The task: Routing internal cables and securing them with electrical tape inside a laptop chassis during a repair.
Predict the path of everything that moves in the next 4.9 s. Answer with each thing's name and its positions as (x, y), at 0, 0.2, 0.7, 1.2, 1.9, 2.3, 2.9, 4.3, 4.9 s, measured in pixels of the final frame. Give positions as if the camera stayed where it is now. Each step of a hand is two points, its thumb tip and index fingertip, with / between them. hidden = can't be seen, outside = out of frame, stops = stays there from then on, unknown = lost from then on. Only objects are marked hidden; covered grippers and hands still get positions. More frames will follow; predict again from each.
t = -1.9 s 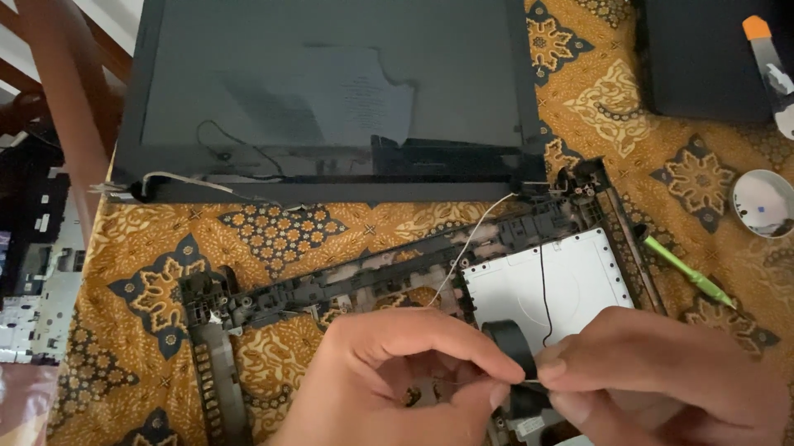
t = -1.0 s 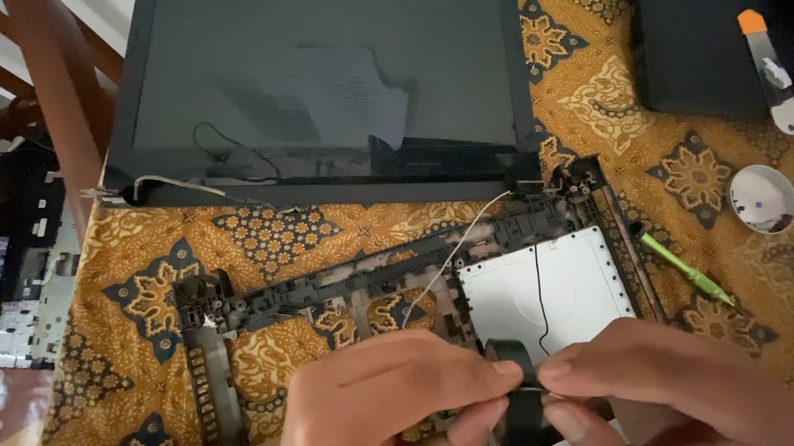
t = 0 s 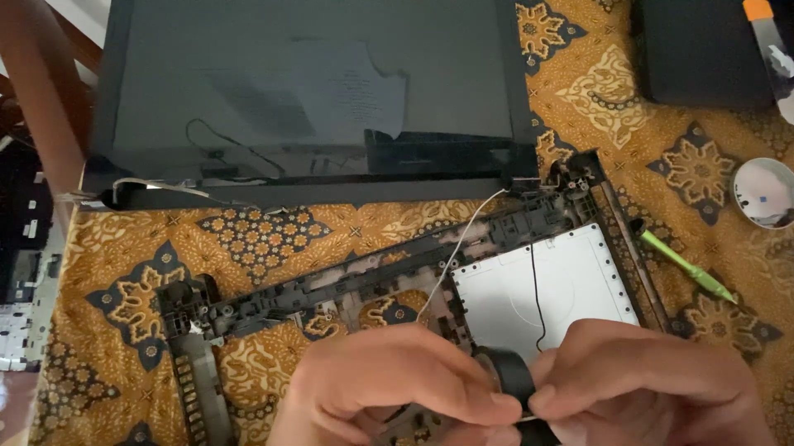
roll of black electrical tape: (505, 374) (506, 376) (509, 391) (506, 384) (491, 343) (495, 346) (499, 350) (490, 328) (481, 325)
thin white antenna cable: (433, 292) (426, 294) (417, 297) (421, 300) (420, 279) (420, 278) (422, 281) (387, 274) (387, 279)
left hand: (438, 425)/(496, 372) (492, 433)/(522, 402) outside/(530, 404) (485, 407)/(512, 373) (489, 379)/(501, 352) (485, 378)/(501, 352) (480, 387)/(503, 356) (487, 381)/(493, 361) (476, 370)/(484, 351)
right hand: (565, 415)/(546, 367) (589, 429)/(554, 359) (618, 441)/(555, 370) (643, 422)/(560, 362) (522, 392)/(506, 341) (529, 394)/(507, 345) (541, 401)/(520, 342) (531, 371)/(503, 349) (545, 376)/(502, 348)

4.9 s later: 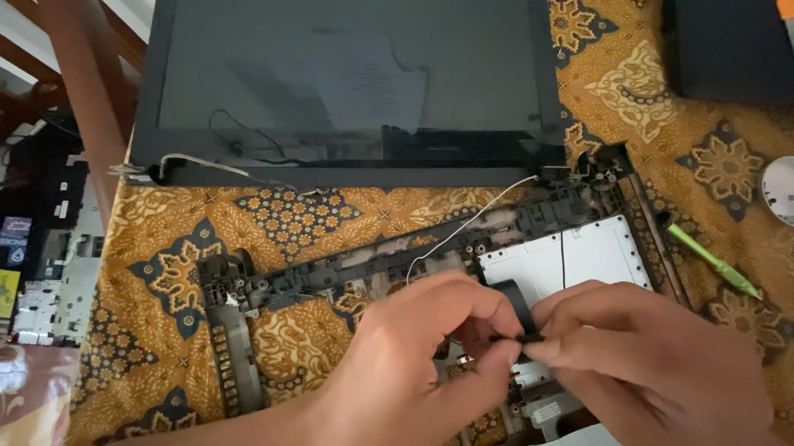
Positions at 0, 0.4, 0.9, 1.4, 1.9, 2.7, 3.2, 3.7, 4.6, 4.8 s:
roll of black electrical tape: (512, 305) (512, 300) (516, 293) (520, 294) (518, 301) (532, 315) (538, 277) (538, 280) (537, 295) (537, 291)
thin white antenna cable: (421, 258) (415, 251) (413, 250) (404, 242) (409, 234) (414, 244) (450, 230) (465, 224) (423, 255) (419, 256)
left hand: (510, 343)/(518, 326) (507, 343)/(516, 328) (512, 345)/(514, 317) (511, 351)/(507, 348) (516, 389)/(510, 361) (518, 386)/(515, 353) (504, 327)/(512, 313) (491, 275)/(495, 289) (521, 359)/(536, 338) (516, 355)/(526, 327)
right hand: (572, 357)/(531, 328) (569, 366)/(529, 312) (578, 374)/(531, 318) (579, 391)/(529, 323) (554, 374)/(527, 329) (557, 349)/(541, 297) (557, 330)/(596, 250) (556, 319)/(542, 293) (559, 355)/(548, 312) (556, 338)/(537, 312)

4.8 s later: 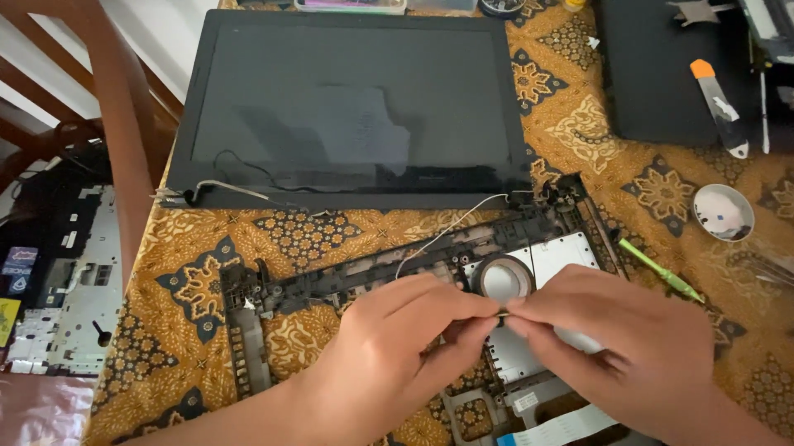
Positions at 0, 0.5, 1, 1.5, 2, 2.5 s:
roll of black electrical tape: (504, 281) (503, 281) (506, 281) (496, 288) (462, 306) (462, 328)
thin white antenna cable: (411, 256) (424, 261) (456, 244) (467, 234) (476, 219) (454, 237)
left hand: (488, 327)/(495, 306) (479, 327)/(486, 338) (478, 371)/(466, 322) (499, 325)/(492, 305) (479, 337)/(459, 324) (472, 363)/(499, 305)
right hand: (523, 324)/(506, 301) (529, 351)/(503, 323) (530, 316)/(511, 290) (523, 349)/(514, 283) (521, 321)/(508, 301) (528, 320)/(526, 267)

